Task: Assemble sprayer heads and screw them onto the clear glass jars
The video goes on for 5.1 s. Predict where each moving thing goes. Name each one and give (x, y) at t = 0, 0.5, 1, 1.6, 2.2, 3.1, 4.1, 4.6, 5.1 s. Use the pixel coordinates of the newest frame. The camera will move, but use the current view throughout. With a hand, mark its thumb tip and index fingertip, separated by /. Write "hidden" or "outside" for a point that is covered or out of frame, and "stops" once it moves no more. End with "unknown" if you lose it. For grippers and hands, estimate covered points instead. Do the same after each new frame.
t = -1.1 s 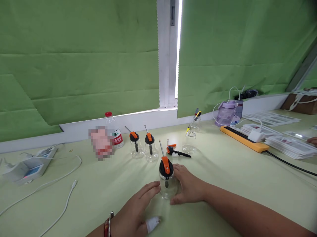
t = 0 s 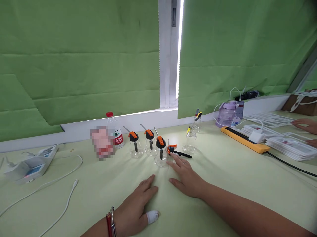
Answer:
orange-black sprayer head with tube: (172, 151) (173, 151) (180, 139) (154, 190) (148, 189) (142, 181) (141, 181) (142, 183) (143, 184)
clear glass jar: (190, 142) (190, 142) (190, 142) (190, 142) (190, 142) (190, 149) (187, 170) (181, 173) (177, 179)
left hand: (155, 216)/(160, 189) (156, 216)/(160, 189) (153, 213)/(157, 184) (157, 207)/(159, 183) (151, 199)/(154, 184) (146, 189)/(147, 174) (146, 188)/(146, 175) (148, 192)/(148, 177) (149, 192)/(149, 177)
right hand: (172, 180)/(167, 162) (182, 161)/(179, 160) (188, 153)/(185, 150) (171, 185)/(166, 183) (186, 149)/(197, 137) (191, 159)/(192, 148) (198, 175)/(185, 159) (193, 178)/(180, 161) (187, 185)/(175, 166)

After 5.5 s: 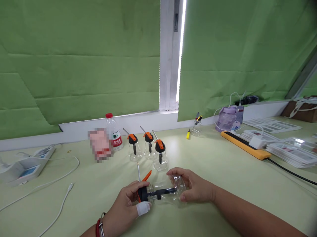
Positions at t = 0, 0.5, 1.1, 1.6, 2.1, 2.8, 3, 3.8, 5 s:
orange-black sprayer head with tube: (144, 194) (144, 195) (144, 196) (145, 201) (145, 200) (144, 200) (142, 197) (142, 198) (140, 194)
clear glass jar: (169, 190) (169, 192) (170, 195) (172, 200) (172, 198) (171, 197) (168, 195) (168, 197) (165, 191)
left hand: (151, 204)/(152, 186) (152, 206)/(153, 186) (152, 206)/(153, 187) (152, 214)/(155, 190) (152, 212)/(154, 190) (153, 212)/(154, 191) (151, 208)/(151, 189) (152, 209)/(151, 189) (150, 204)/(149, 186)
right hand: (183, 202)/(169, 175) (182, 209)/(168, 177) (183, 219)/(168, 183) (187, 225)/(168, 186) (185, 219)/(169, 185) (179, 179)/(166, 177) (182, 203)/(168, 172) (177, 179)/(168, 187) (182, 213)/(168, 173)

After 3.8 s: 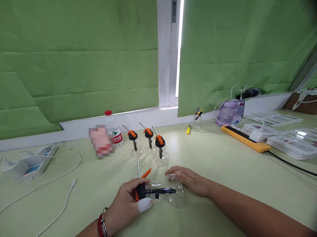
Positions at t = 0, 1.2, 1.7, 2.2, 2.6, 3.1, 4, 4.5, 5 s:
clear glass jar: (167, 190) (165, 185) stops
right hand: (176, 173)/(168, 181) (182, 204)/(167, 167) (176, 187)/(168, 183) (179, 196)/(168, 168) (176, 179)/(166, 179) (177, 194)/(166, 170) (176, 186)/(168, 179) (179, 197)/(167, 167) (177, 185)/(167, 173)

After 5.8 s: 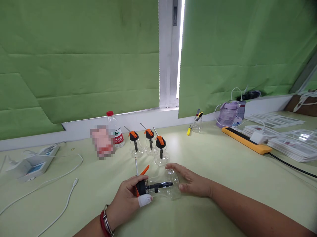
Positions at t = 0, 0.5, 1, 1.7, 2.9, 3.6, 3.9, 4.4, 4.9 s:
orange-black sprayer head with tube: (142, 188) (142, 190) (141, 187) (141, 187) (144, 189) (144, 191) (144, 191) (147, 192) (181, 169)
clear glass jar: (165, 184) (166, 188) (165, 185) (164, 184) (166, 187) (167, 189) (167, 189) (168, 189) (173, 187)
left hand: (152, 198)/(150, 180) (152, 200)/(151, 181) (151, 198)/(150, 180) (151, 196)/(150, 179) (152, 199)/(151, 181) (153, 202)/(152, 182) (153, 202)/(152, 182) (150, 202)/(141, 171) (155, 219)/(167, 197)
right hand: (178, 189)/(167, 169) (177, 183)/(169, 183) (180, 201)/(168, 168) (180, 202)/(168, 167) (177, 195)/(167, 178) (179, 198)/(168, 180) (179, 198)/(168, 179) (183, 211)/(166, 172) (181, 210)/(167, 177)

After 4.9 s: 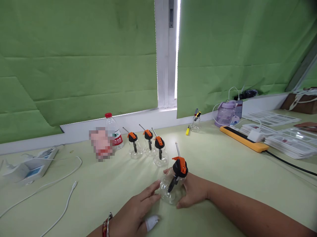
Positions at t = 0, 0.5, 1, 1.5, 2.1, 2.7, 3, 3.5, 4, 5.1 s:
clear jar with orange-black sprayer: (160, 152) (160, 152) (160, 152) (163, 146) (167, 147) (180, 141) stops
clear jar with orange-black sprayer: (134, 145) (134, 145) (134, 145) (134, 145) (139, 140) (150, 136) stops
clear jar with orange-black sprayer: (149, 143) (149, 143) (149, 143) (149, 143) (154, 139) (164, 135) stops
orange-black sprayer head with tube: (180, 169) (171, 172) (143, 180) (129, 168) (129, 170) (130, 168) (130, 166) (141, 173) (138, 175) (136, 175)
clear glass jar: (172, 187) (171, 188) (145, 196) (131, 181) (131, 184) (132, 182) (132, 190) (138, 206) (138, 207) (137, 204)
left hand: (155, 219)/(166, 197) (153, 225)/(166, 198) (155, 204)/(152, 179) (139, 182)/(137, 169) (137, 184)/(136, 171) (139, 183)/(136, 174) (140, 183)/(136, 174) (148, 187)/(146, 182) (143, 178)/(140, 168) (142, 176)/(140, 172)
right hand: (180, 210)/(167, 177) (178, 215)/(163, 178) (160, 198)/(147, 188) (142, 169)/(137, 164) (135, 157)/(134, 152) (156, 154)/(152, 152) (158, 149)/(153, 152) (160, 156)/(165, 167) (157, 163)/(163, 170) (157, 164)/(161, 163)

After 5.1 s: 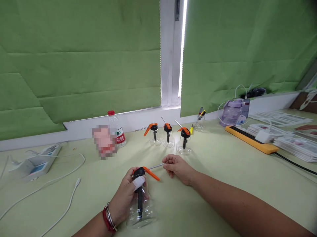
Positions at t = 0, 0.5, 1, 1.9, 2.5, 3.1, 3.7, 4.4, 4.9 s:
orange-black sprayer head with tube: (140, 174) (139, 173) (133, 171) (130, 178) (131, 184) (135, 188) (138, 189) (138, 188) (136, 186)
clear glass jar: (141, 205) (140, 204) (138, 196) (153, 177) (154, 182) (160, 191) (158, 183) (178, 170) (202, 157)
left hand: (146, 176)/(144, 172) (145, 175)/(144, 172) (137, 168)/(138, 169) (137, 174)/(137, 175) (130, 168)/(136, 184) (135, 173)/(137, 185) (139, 174)/(139, 184) (138, 174)/(139, 187) (136, 171)/(137, 182)
right hand: (161, 164)/(164, 163) (161, 160)/(165, 165) (164, 168)/(163, 171) (167, 159)/(160, 170) (161, 202)/(153, 171) (162, 183)/(155, 167) (163, 195)/(153, 169) (181, 171)/(176, 160) (195, 158)/(211, 142)

